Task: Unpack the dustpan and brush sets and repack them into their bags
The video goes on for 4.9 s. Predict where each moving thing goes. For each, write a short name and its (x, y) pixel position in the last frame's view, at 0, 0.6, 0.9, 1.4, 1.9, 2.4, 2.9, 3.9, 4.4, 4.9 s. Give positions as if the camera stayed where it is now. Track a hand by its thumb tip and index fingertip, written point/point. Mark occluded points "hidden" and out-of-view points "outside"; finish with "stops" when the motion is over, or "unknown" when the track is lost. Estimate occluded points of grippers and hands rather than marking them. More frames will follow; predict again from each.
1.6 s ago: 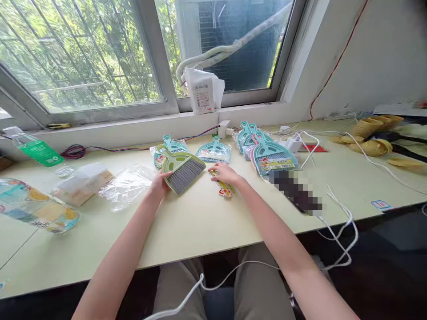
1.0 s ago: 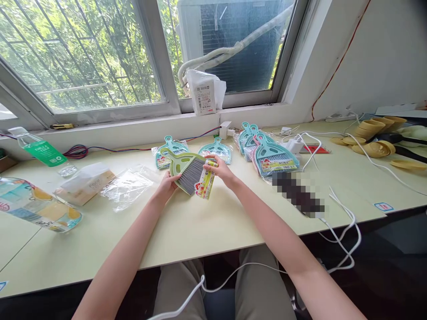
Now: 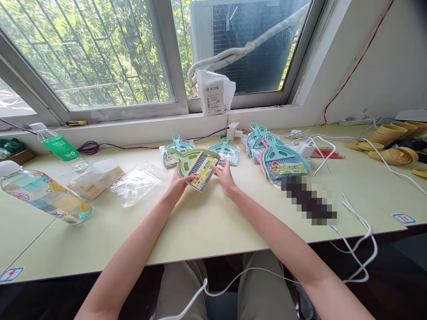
green dustpan and brush set: (198, 168) (203, 162) (208, 162) (210, 162) (201, 159) (198, 165) (194, 170) (196, 162) (202, 159) (203, 159)
colorful paper label: (204, 172) (208, 166) (211, 164) (215, 165) (209, 162) (206, 167) (202, 172) (203, 166) (208, 164) (209, 164)
clear plastic bag: (137, 184) (137, 184) (129, 187) (131, 183) (146, 149) (145, 175) (154, 172) (174, 149) (193, 151) (198, 152)
left hand: (196, 176)/(189, 160) (158, 167)/(144, 163) (147, 181)/(143, 178) (144, 177)/(146, 168) (150, 165)/(155, 154) (160, 174)/(166, 159) (169, 172)/(176, 158) (176, 160)/(176, 156) (199, 169)/(200, 162) (196, 170)/(180, 158)
right hand: (211, 166)/(216, 160) (210, 170)/(212, 165) (215, 168)/(217, 165) (215, 168)/(217, 164) (211, 166)/(211, 161) (210, 170)/(209, 164) (206, 173)/(204, 167) (205, 170)/(206, 166) (207, 167)/(210, 162) (208, 168)/(211, 163)

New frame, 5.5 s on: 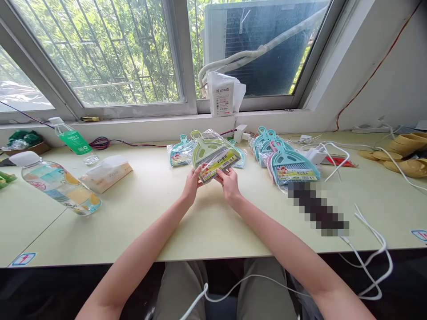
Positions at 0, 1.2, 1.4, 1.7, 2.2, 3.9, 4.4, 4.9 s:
green dustpan and brush set: (213, 156) (215, 158) (210, 156) (212, 157) (213, 156) (208, 157) (206, 162) (211, 164)
colorful paper label: (218, 163) (218, 168) (213, 164) (214, 165) (215, 163) (211, 162) (207, 166) (211, 166)
clear plastic bag: (213, 152) (215, 155) (211, 154) (212, 156) (213, 156) (208, 160) (206, 164) (211, 165)
left hand: (203, 166)/(205, 164) (210, 174)/(211, 169) (206, 172)/(206, 167) (207, 172)/(207, 166) (210, 173)/(212, 169) (202, 170)/(200, 166) (193, 173)/(193, 170) (202, 175)/(204, 174)
right hand: (217, 168)/(219, 164) (235, 157)/(233, 160) (225, 163)/(227, 157) (225, 162)/(228, 158) (221, 166)/(223, 163) (221, 165)/(220, 166) (224, 166)/(222, 165) (228, 164)/(227, 155)

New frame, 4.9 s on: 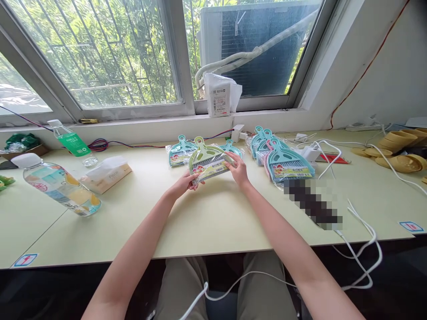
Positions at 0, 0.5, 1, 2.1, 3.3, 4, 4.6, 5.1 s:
green dustpan and brush set: (209, 163) (213, 159) (208, 162) (185, 152) (184, 149) stops
colorful paper label: (209, 165) (213, 167) (206, 169) (178, 156) (189, 152) stops
clear plastic bag: (209, 164) (213, 161) (209, 163) (186, 152) (183, 149) stops
teal dustpan: (232, 152) (232, 152) (232, 152) (232, 152) (225, 166) stops
teal hand brush: (232, 151) (232, 151) (232, 151) (232, 151) (225, 164) stops
colorful paper label: (233, 161) (233, 161) (233, 161) (233, 161) (222, 172) stops
clear plastic bag: (234, 153) (234, 153) (234, 153) (234, 153) (224, 162) (234, 165) stops
left hand: (201, 174)/(202, 173) (209, 181)/(191, 157) (193, 169)/(192, 160) (168, 157)/(168, 157) (183, 165)/(191, 165) (182, 165)/(185, 158) (185, 161)/(187, 154) (192, 163)/(197, 159)
right hand: (225, 162)/(225, 154) (228, 164)/(231, 156) (217, 171)/(221, 163) (199, 156)/(201, 148) (224, 174)/(225, 165) (238, 171)/(247, 158) (238, 169)/(243, 158) (236, 166)/(240, 156)

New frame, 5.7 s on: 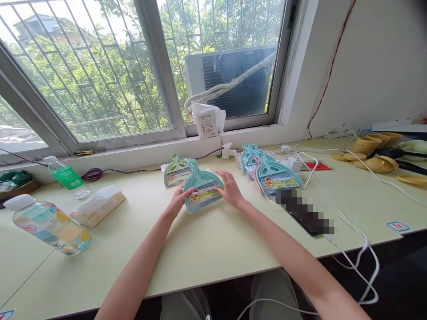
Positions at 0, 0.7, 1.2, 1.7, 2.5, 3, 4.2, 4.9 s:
teal dustpan: (202, 188) (198, 181) (201, 187) (211, 181) (199, 187) (205, 196) (204, 197) (194, 200)
teal hand brush: (202, 187) (197, 180) (200, 186) (210, 181) (199, 187) (204, 195) (234, 188) (229, 196)
colorful paper label: (204, 194) (204, 187) (206, 188) (215, 182) (213, 194) (237, 182) hidden (240, 175)
clear plastic bag: (202, 188) (199, 182) (201, 190) (148, 189) (144, 194) stops
left hand: (194, 188)/(194, 182) (187, 189)/(188, 180) (183, 183)/(189, 185) (128, 195)/(123, 192) (184, 184)/(187, 182) (191, 186)/(195, 187) (191, 186)/(194, 189) (265, 243)/(277, 237)
right hand: (215, 186)/(214, 173) (210, 187)/(212, 186) (212, 185)/(215, 180) (220, 181)/(222, 176) (215, 190)/(212, 189) (236, 177)/(237, 172) (225, 173)/(223, 184) (235, 177)/(234, 181)

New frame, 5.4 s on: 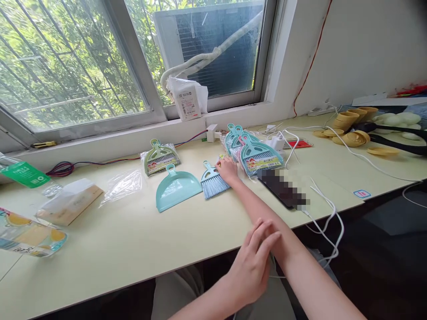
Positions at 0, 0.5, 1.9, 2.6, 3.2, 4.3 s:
teal dustpan: (177, 188) (177, 188) (177, 188) (177, 188) (177, 188) (190, 200)
teal hand brush: (213, 181) (213, 181) (213, 181) (213, 181) (213, 181) (194, 195)
left hand: (266, 263)/(287, 243) (282, 278)/(305, 258) (340, 313)/(344, 306) (307, 272)/(303, 259) (287, 255)/(287, 243) (182, 186)/(185, 184)
right hand: (216, 165)/(217, 166) (216, 167)/(216, 169) (215, 169)/(215, 169) (215, 169)/(215, 169) (215, 169)/(215, 169) (194, 178)/(194, 176)

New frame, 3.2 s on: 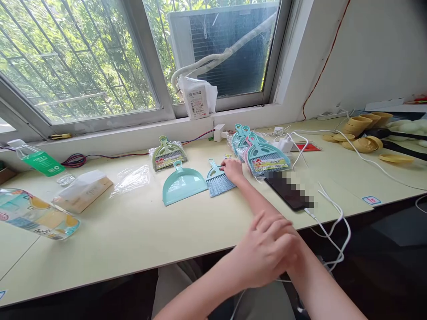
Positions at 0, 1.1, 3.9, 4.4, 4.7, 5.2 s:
teal dustpan: (183, 184) (195, 195) (193, 183) (192, 185) (191, 188) (180, 178)
teal hand brush: (218, 180) (199, 192) (194, 182) (193, 183) (193, 187) (183, 178)
left hand: (292, 252)/(293, 240) (189, 181)/(191, 180) (183, 184)/(182, 172) (183, 185)/(184, 179) (183, 188)/(183, 184) (171, 176)/(172, 172)
right hand: (221, 167)/(221, 168) (200, 174)/(201, 173) unknown

